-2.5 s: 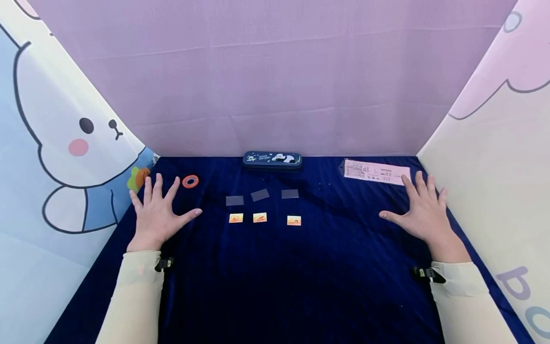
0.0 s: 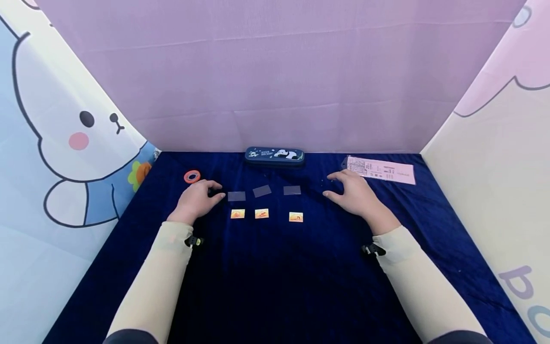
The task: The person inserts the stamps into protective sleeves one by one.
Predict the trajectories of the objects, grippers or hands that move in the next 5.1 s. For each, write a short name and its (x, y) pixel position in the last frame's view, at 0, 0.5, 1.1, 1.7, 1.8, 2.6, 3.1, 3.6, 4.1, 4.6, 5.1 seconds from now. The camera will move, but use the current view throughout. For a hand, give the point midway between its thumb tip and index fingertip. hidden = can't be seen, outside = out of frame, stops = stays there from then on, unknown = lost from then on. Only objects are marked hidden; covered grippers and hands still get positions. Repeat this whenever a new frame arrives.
clear plastic stamp sleeve: (236, 196) (237, 196) (232, 195) (225, 189) (224, 188) (219, 185) stops
yellow and orange stamp: (238, 213) (238, 213) (238, 213) (238, 213) (238, 213) (238, 213) (238, 213) (238, 213) (240, 213) (248, 202) (257, 195)
right hand: (324, 185) (312, 187) (290, 192) (264, 199) (261, 199) (243, 212) (239, 215) (240, 214) (241, 214) (249, 204) (257, 197)

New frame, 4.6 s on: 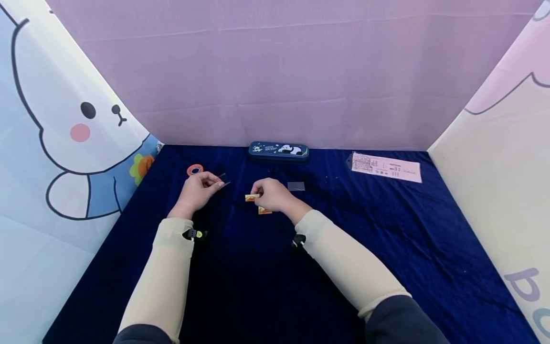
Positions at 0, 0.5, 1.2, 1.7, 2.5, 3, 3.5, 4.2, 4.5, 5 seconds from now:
clear plastic stamp sleeve: (222, 181) (223, 181) (238, 181) (251, 186) (256, 190) stops
yellow and orange stamp: (252, 198) (260, 191) (270, 184) (269, 182) (269, 183) stops
left hand: (218, 183) (221, 181) (235, 182) (248, 187) (252, 191) stops
right hand: (252, 200) (261, 193) (269, 185) (269, 182) (269, 182) (269, 183) stops

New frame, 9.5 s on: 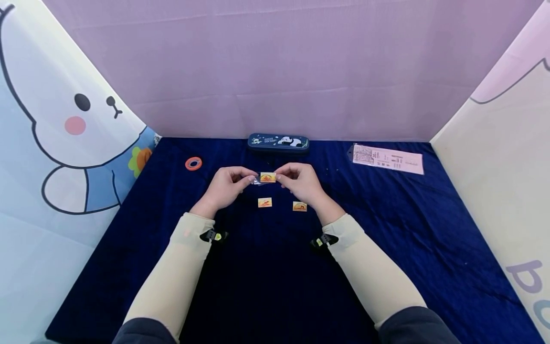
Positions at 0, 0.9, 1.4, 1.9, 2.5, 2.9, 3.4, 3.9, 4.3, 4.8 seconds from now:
clear plastic stamp sleeve: (260, 179) (261, 179) (262, 180) (263, 180) (264, 181) (265, 181) (256, 176) (241, 170) (238, 175) (236, 179)
yellow and orange stamp: (268, 178) (267, 179) (266, 180) (266, 180) (266, 181) (266, 181) (257, 176) (242, 170) (239, 175) (237, 179)
left hand: (253, 176) (255, 177) (255, 176) (256, 178) (257, 180) (257, 181) (249, 175) (233, 169) (228, 174) (227, 178)
right hand: (274, 175) (272, 176) (272, 176) (273, 178) (272, 179) (272, 178) (275, 177) (275, 183) (275, 188) (274, 194)

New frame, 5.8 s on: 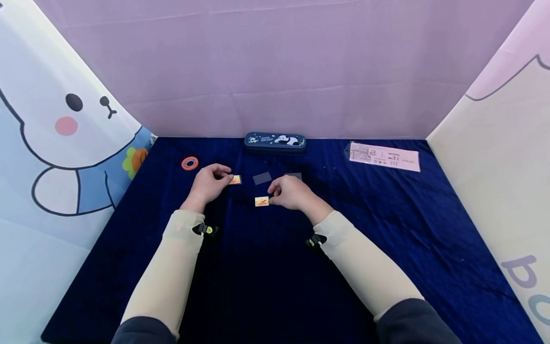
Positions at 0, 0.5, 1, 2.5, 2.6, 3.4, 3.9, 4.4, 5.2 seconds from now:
clear plastic stamp sleeve: (262, 178) (262, 178) (262, 178) (263, 179) (263, 179) (265, 171) (268, 169) stops
yellow and orange stamp: (262, 202) (262, 201) (264, 201) (289, 181) (290, 180) (292, 175) (290, 169) (290, 167) (287, 164)
left hand: (229, 173) (241, 173) (250, 176) (259, 177) (259, 177) (262, 171) (265, 167) stops
right hand: (267, 198) (265, 199) (265, 200) (293, 185) (294, 185) (294, 173) (293, 167) (293, 163) (291, 163)

